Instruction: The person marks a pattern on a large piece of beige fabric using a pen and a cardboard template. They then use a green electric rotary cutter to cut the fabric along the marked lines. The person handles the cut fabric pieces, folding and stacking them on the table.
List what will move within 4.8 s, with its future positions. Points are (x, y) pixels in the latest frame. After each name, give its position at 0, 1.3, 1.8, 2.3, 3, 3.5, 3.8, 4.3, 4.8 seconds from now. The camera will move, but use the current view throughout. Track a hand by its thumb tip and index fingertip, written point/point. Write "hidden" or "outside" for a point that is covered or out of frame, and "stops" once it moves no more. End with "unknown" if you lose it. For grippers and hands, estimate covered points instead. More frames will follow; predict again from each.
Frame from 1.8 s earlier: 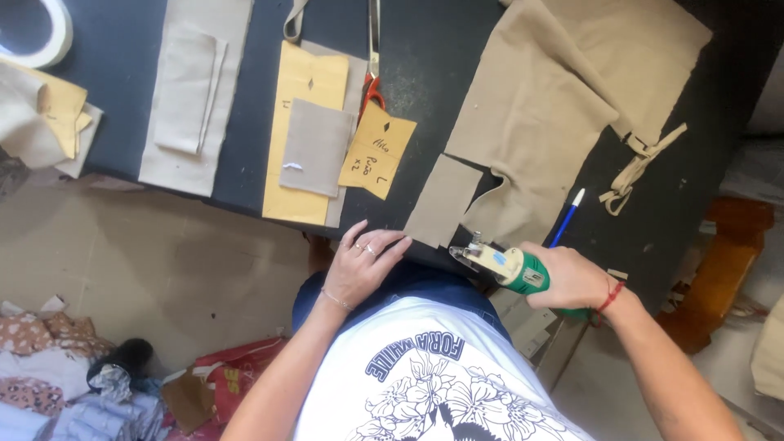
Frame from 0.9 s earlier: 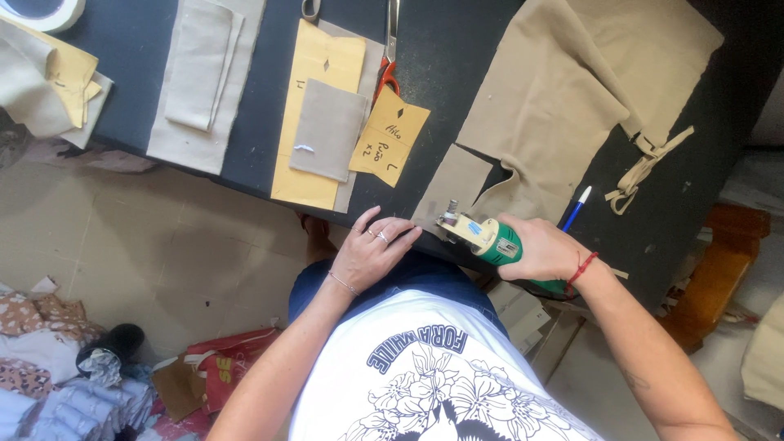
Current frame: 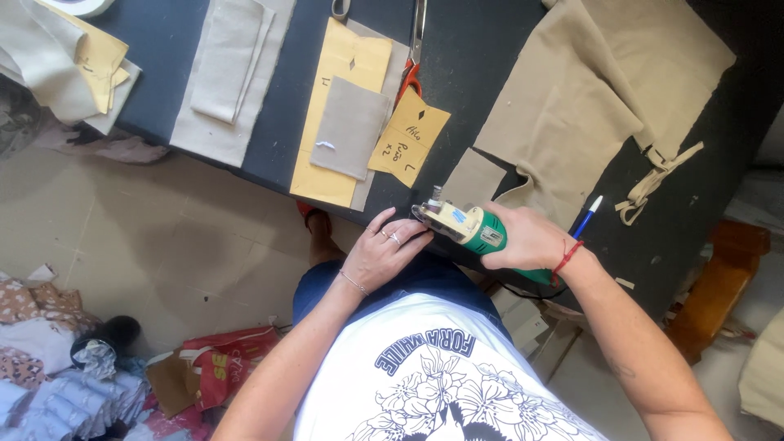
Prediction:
green electric rotary cutter: (478, 230) (618, 277) stops
small cardboard template marked L: (409, 137) (409, 137) (409, 137) (409, 137) (404, 144) (163, 27) (178, 67) outside (190, 38)
small beige fabric rectangle: (472, 181) (429, 197) outside hidden hidden hidden hidden hidden hidden
long gray-beige fabric strip: (233, 76) (233, 76) (230, 71) outside (189, 36) outside stops
left hand: (423, 243)/(431, 236) (428, 210)/(418, 138) (187, 107)/(145, 75) outside (198, 104)/(192, 42) (173, 151)/(151, 173) (59, 74)/(89, 98) outside (159, 21)/outside
right hand: (485, 263)/(477, 221) (527, 204)/(520, 193) outside (283, 45)/(269, 11) (424, 126)/(430, 118) outside (172, 16)/outside (220, 58)/(223, 27) (312, 111)/(321, 80)

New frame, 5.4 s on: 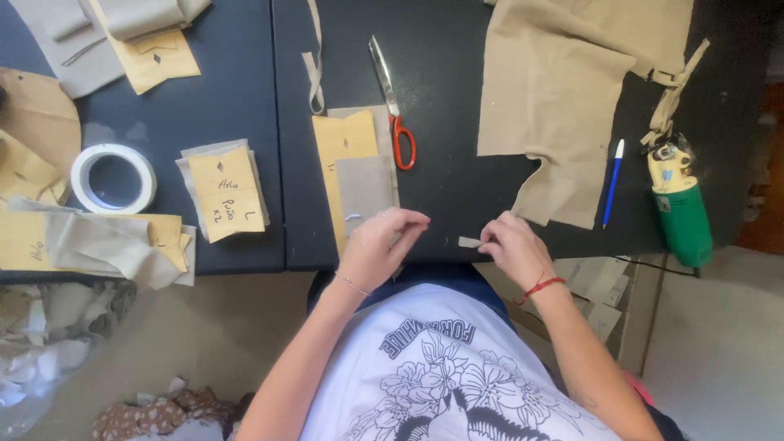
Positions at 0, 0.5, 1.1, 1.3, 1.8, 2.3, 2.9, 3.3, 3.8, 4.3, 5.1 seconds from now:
blue pen with white end: (612, 183) (615, 161) (646, 172) (640, 161) (599, 220) (590, 213) (616, 225) (624, 216) (652, 185) (574, 182) (606, 182)
small cardboard template marked M: outside outside outside outside outside outside outside outside (620, 180) (553, 196) (556, 193)
left hand: (423, 230)/(427, 222) (408, 220)/(414, 215) (183, 266)/(146, 251) (348, 136)/(353, 122) (364, 204)/(353, 168) (350, 144)/(328, 104) outside outside (581, 229)/(570, 216) (543, 223)/(530, 221) (546, 208)/(562, 181)
right hand: (483, 250)/(485, 245) (605, 176)/(612, 171) (647, 182)/(654, 177) (641, 189)/(632, 178) (604, 215)/(595, 212) (582, 221)/(590, 221) (613, 218)/(616, 215) (616, 217)/(625, 219) (638, 183)/(638, 192) (573, 195)/(579, 188) (607, 182)/(608, 186)

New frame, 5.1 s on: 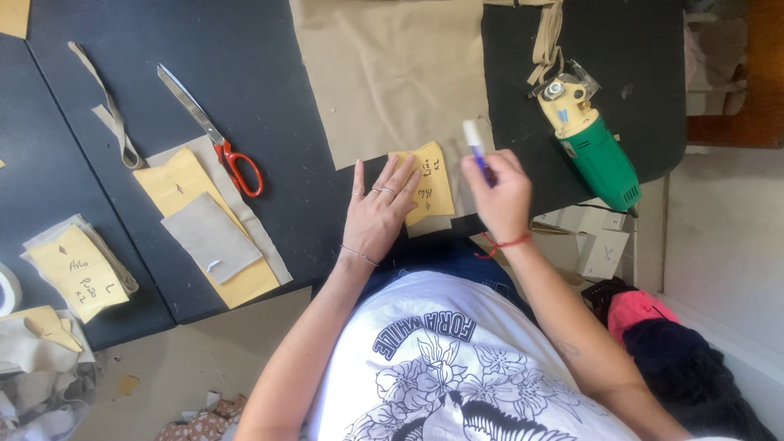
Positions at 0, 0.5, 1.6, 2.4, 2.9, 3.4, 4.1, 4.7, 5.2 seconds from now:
green electric rotary cutter: (589, 138) (589, 138) (589, 138) (587, 207) (496, 280) (493, 264) (480, 198) (518, 119) (476, 109)
blue pen with white end: (479, 154) (479, 182) (544, 186) (506, 161) stops
small cardboard template marked M: (425, 181) (425, 176) (431, 180) (310, 199) stops
left hand: (415, 202)/(419, 170) (439, 210)/(438, 161) (431, 201)/(433, 156) (442, 235)/(430, 219) (436, 238)/(429, 229) (431, 236)/(430, 232) (431, 231)/(425, 229) (424, 233)/(427, 228) (418, 232)/(422, 230)
right hand: (466, 161)/(471, 164) (468, 180)/(463, 165) (526, 177)/(532, 183) (560, 223)/(566, 210) (469, 305)/(495, 265) (462, 289)/(489, 255) (443, 221)/(475, 190) (529, 159)/(511, 110) (495, 146)/(464, 105)

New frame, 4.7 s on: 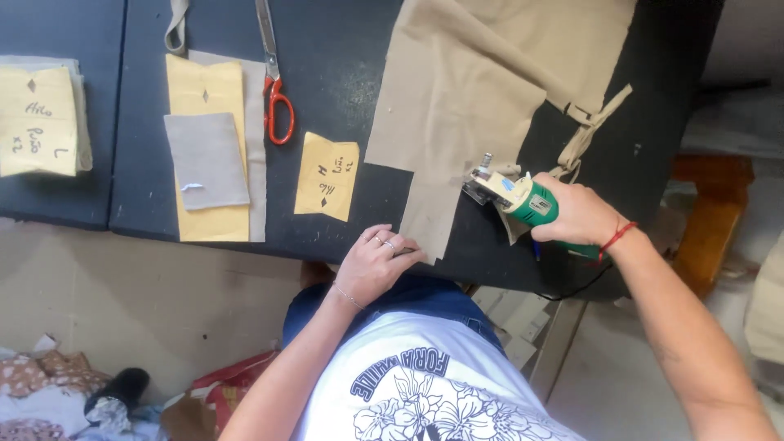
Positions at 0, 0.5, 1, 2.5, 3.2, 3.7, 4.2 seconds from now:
green electric rotary cutter: (527, 202) (499, 178) (463, 184) (442, 250) (587, 230) (607, 271) hidden
small beige fabric scrap: hidden hidden hidden hidden (410, 258) (360, 300) hidden
small beige fabric rectangle: hidden (426, 215) (419, 225) (412, 208) (419, 221) (419, 221) (401, 205)
left hand: (418, 258)/(421, 255) (413, 254)/(415, 255) (405, 265)/(407, 260) (379, 279)/(396, 266) (384, 282)/(399, 269) (335, 279)/(330, 290) outside
right hand: (530, 237)/(530, 192) (514, 212)/(500, 167) (481, 219)/(466, 168) (468, 280)/(449, 235) (559, 249)/(613, 225) (545, 228)/(576, 211) (430, 197)/(442, 193)

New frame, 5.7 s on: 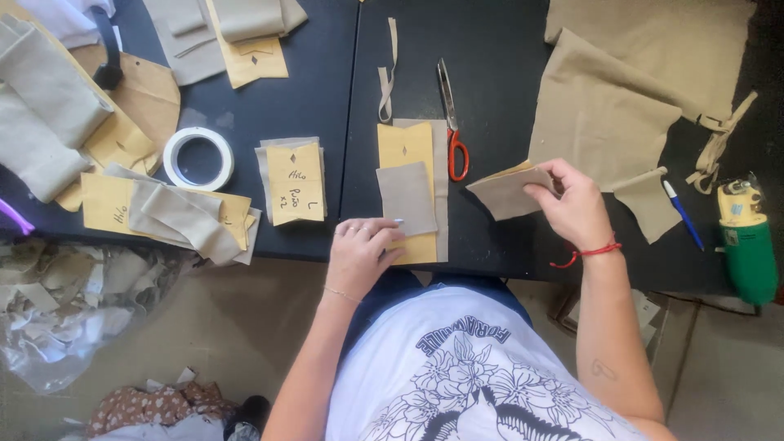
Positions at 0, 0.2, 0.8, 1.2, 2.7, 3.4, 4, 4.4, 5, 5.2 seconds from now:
blue pen with white end: (684, 214) (684, 214) (684, 214) (684, 214) (699, 218) (718, 284) (714, 152) (741, 173) (710, 154) outside
large beige fabric: (631, 98) (631, 98) (631, 98) (631, 98) (634, 95) (647, 120) (649, 104) (649, 96) (661, 95) (661, 95)
small cardboard template marked M: (514, 169) (511, 166) (474, 197) (396, 191) stops
small beige fabric rectangle: (508, 194) (509, 194) (486, 223) (422, 204) (433, 205) stops
left hand: (407, 245)/(398, 235) (409, 228)/(401, 226) (408, 234)/(401, 226) (367, 224)/(367, 218) (565, 178)/(558, 174) (578, 224)/(571, 211) (602, 197)/(597, 189) (598, 196)/(598, 187) outside outside
right hand: (532, 192)/(533, 176) (530, 188)/(529, 173) (500, 209)/(491, 194) (449, 178)/(442, 155) (662, 229)/(689, 218) (685, 281)/(683, 272) (688, 161)/(678, 161) (707, 174)/(704, 176) (681, 157)/(691, 148) (761, 157)/(762, 148)

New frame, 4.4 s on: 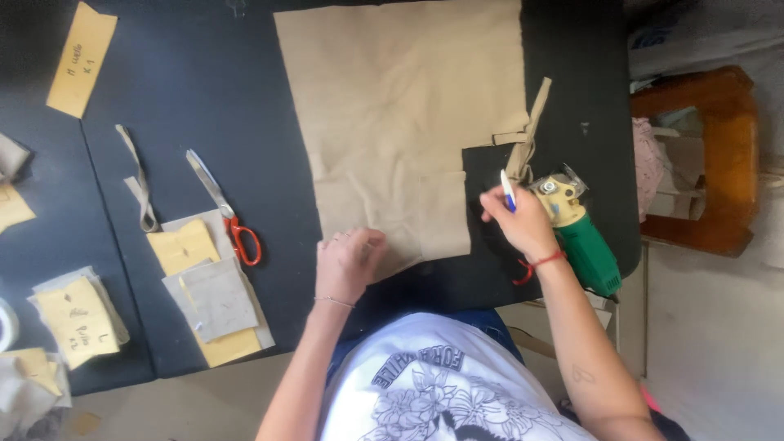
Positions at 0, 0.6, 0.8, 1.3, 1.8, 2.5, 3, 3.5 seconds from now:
blue pen with white end: (508, 192) (473, 165) (512, 176) (503, 224) (499, 219) (552, 216) (520, 219) (501, 252)
long narrow cardboard template: (81, 60) (102, 61) (122, 35) (453, 222) (447, 214) (451, 219) (447, 216) (445, 215)
left hand: (381, 248)/(377, 240) (103, 99)/(68, 95) (97, 79)/(88, 75) (440, 200)/(453, 164) (450, 246)/(459, 207) (449, 237)/(452, 201) (456, 260)/(458, 200) (459, 258)/(457, 192)
right hand: (479, 200)/(481, 199) (465, 178)/(471, 167) (501, 185)/(499, 174) (461, 237)/(473, 225) (458, 227)/(465, 220) (524, 216)/(513, 238) (486, 207)/(490, 201) (476, 248)/(474, 239)

